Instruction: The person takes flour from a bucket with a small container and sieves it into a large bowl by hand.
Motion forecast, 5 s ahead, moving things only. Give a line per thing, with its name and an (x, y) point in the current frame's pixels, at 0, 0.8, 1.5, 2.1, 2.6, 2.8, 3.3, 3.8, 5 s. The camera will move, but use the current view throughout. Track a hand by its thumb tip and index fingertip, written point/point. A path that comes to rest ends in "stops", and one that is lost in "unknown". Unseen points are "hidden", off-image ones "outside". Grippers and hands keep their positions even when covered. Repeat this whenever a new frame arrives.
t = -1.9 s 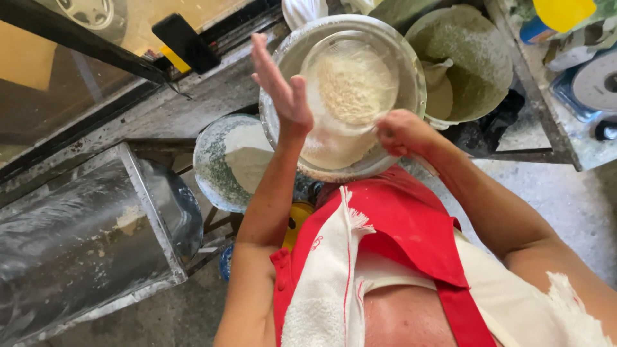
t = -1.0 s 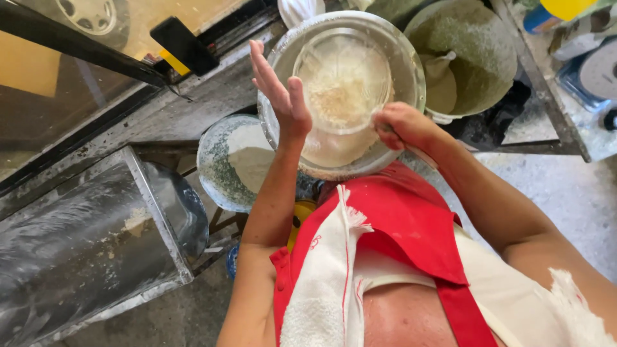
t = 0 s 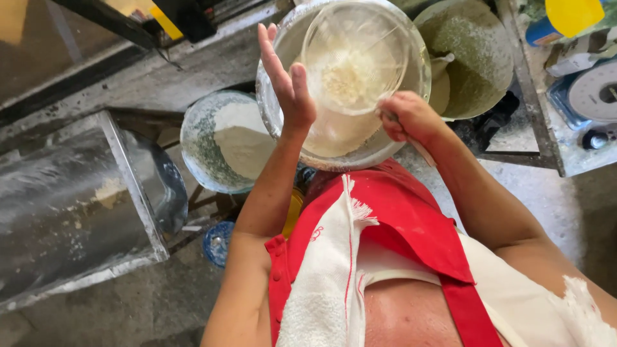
round mesh sieve with handle: (355, 58) (356, 62) (354, 59) (368, 53) (237, 167) (211, 167) (254, 149) hidden (208, 154)
left hand: (296, 66)/(261, 29) (306, 76)/(259, 44) (311, 84)/(263, 62) (295, 102)/(256, 87) (191, 245)/(178, 235) (176, 242)/(158, 241) (166, 226)/(129, 238) (171, 232)/(132, 242) (186, 230)/(162, 231)
right hand: (381, 103)/(383, 118) (382, 102)/(391, 117) (383, 102)/(388, 114) (394, 85)/(399, 99) (284, 182)/(290, 193) (248, 177)/(257, 184) (274, 163)/(277, 163) (259, 161)/(259, 160) (247, 172)/(261, 185)

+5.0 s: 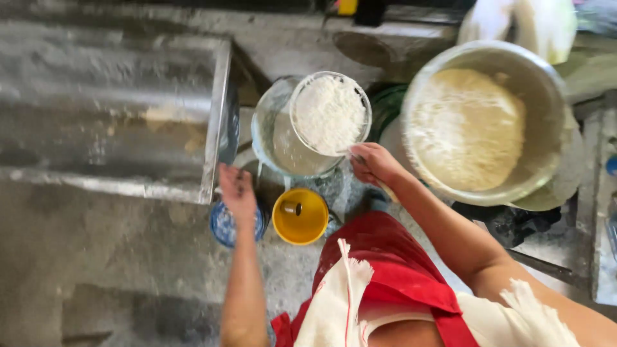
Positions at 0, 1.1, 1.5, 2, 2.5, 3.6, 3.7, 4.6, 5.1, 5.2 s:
round mesh sieve with handle: (330, 114) (522, 111) (505, 114) (499, 112) (492, 114) (495, 118) (503, 117) (505, 112) (505, 114) (524, 101)
left hand: (247, 175)/(225, 165) (543, 85)/(492, 35) (542, 83)/(497, 31) (526, 86)/(495, 34) (519, 85)/(486, 38) (519, 87)/(483, 37) (510, 84)/(472, 37) (498, 79)/(470, 40) (493, 78)/(467, 42) (492, 79)/(466, 43)
right hand: (354, 146)/(362, 164) (532, 155)/(553, 179) (518, 161)/(531, 185) (510, 160)/(524, 180) (509, 160)/(527, 182) (505, 166)/(521, 186) (511, 161)/(528, 183) (514, 154)/(525, 174) (519, 156)/(532, 176) (523, 153)/(536, 174)

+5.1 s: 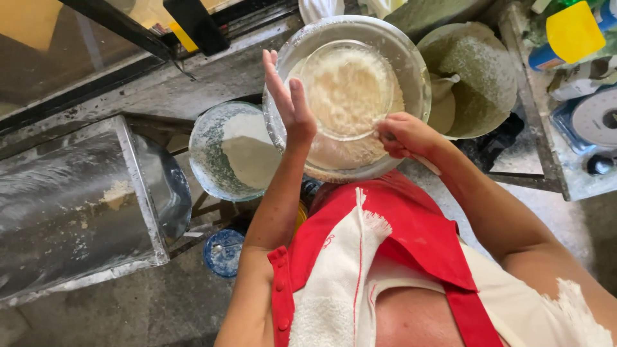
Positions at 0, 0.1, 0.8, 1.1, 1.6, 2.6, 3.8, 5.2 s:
round mesh sieve with handle: (347, 91) (357, 71) (365, 67) (368, 66) (368, 65) (361, 69) (307, 113) (234, 157)
left hand: (292, 78)/(262, 50) (292, 80)/(264, 51) (301, 86)/(268, 58) (308, 86)/(275, 59) (306, 88)/(271, 62) (312, 90)/(275, 67) (211, 206)/(188, 203) (163, 226)/(131, 231)
right hand: (380, 123)/(395, 138) (382, 118)/(399, 134) (389, 111)/(399, 125) (392, 111)/(402, 127) (389, 109)/(396, 123) (393, 103)/(396, 117) (334, 142)/(345, 160) (245, 167)/(247, 170)

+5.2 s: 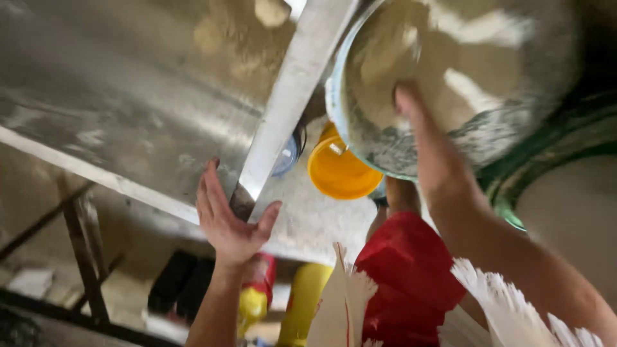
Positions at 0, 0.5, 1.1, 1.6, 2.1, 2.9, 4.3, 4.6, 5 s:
round mesh sieve with handle: (390, 53) (446, 123) outside outside outside outside outside outside outside
left hand: (279, 201)/(212, 164) (272, 209)/(211, 182) outside unknown
right hand: (390, 84)/(390, 95) (442, 171)/(441, 186) outside outside outside outside outside outside outside

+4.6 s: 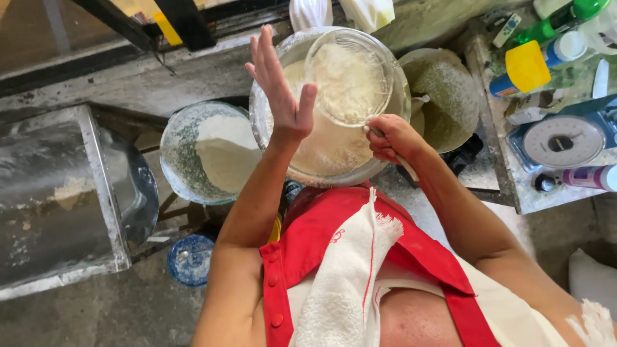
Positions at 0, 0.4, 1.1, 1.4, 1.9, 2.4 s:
round mesh sieve with handle: (349, 78) (341, 89) (343, 83) (351, 71) (362, 66) (339, 93)
left hand: (314, 84)/(266, 39) (306, 84)/(263, 47) (304, 84)/(262, 51) (302, 87)/(264, 53) (306, 90)/(268, 51) (309, 90)/(273, 55)
right hand: (369, 123)/(382, 140) (370, 123)/(386, 140) (373, 116)/(381, 132) (374, 116)/(379, 130) (382, 117)/(383, 131) (367, 125)/(370, 138)

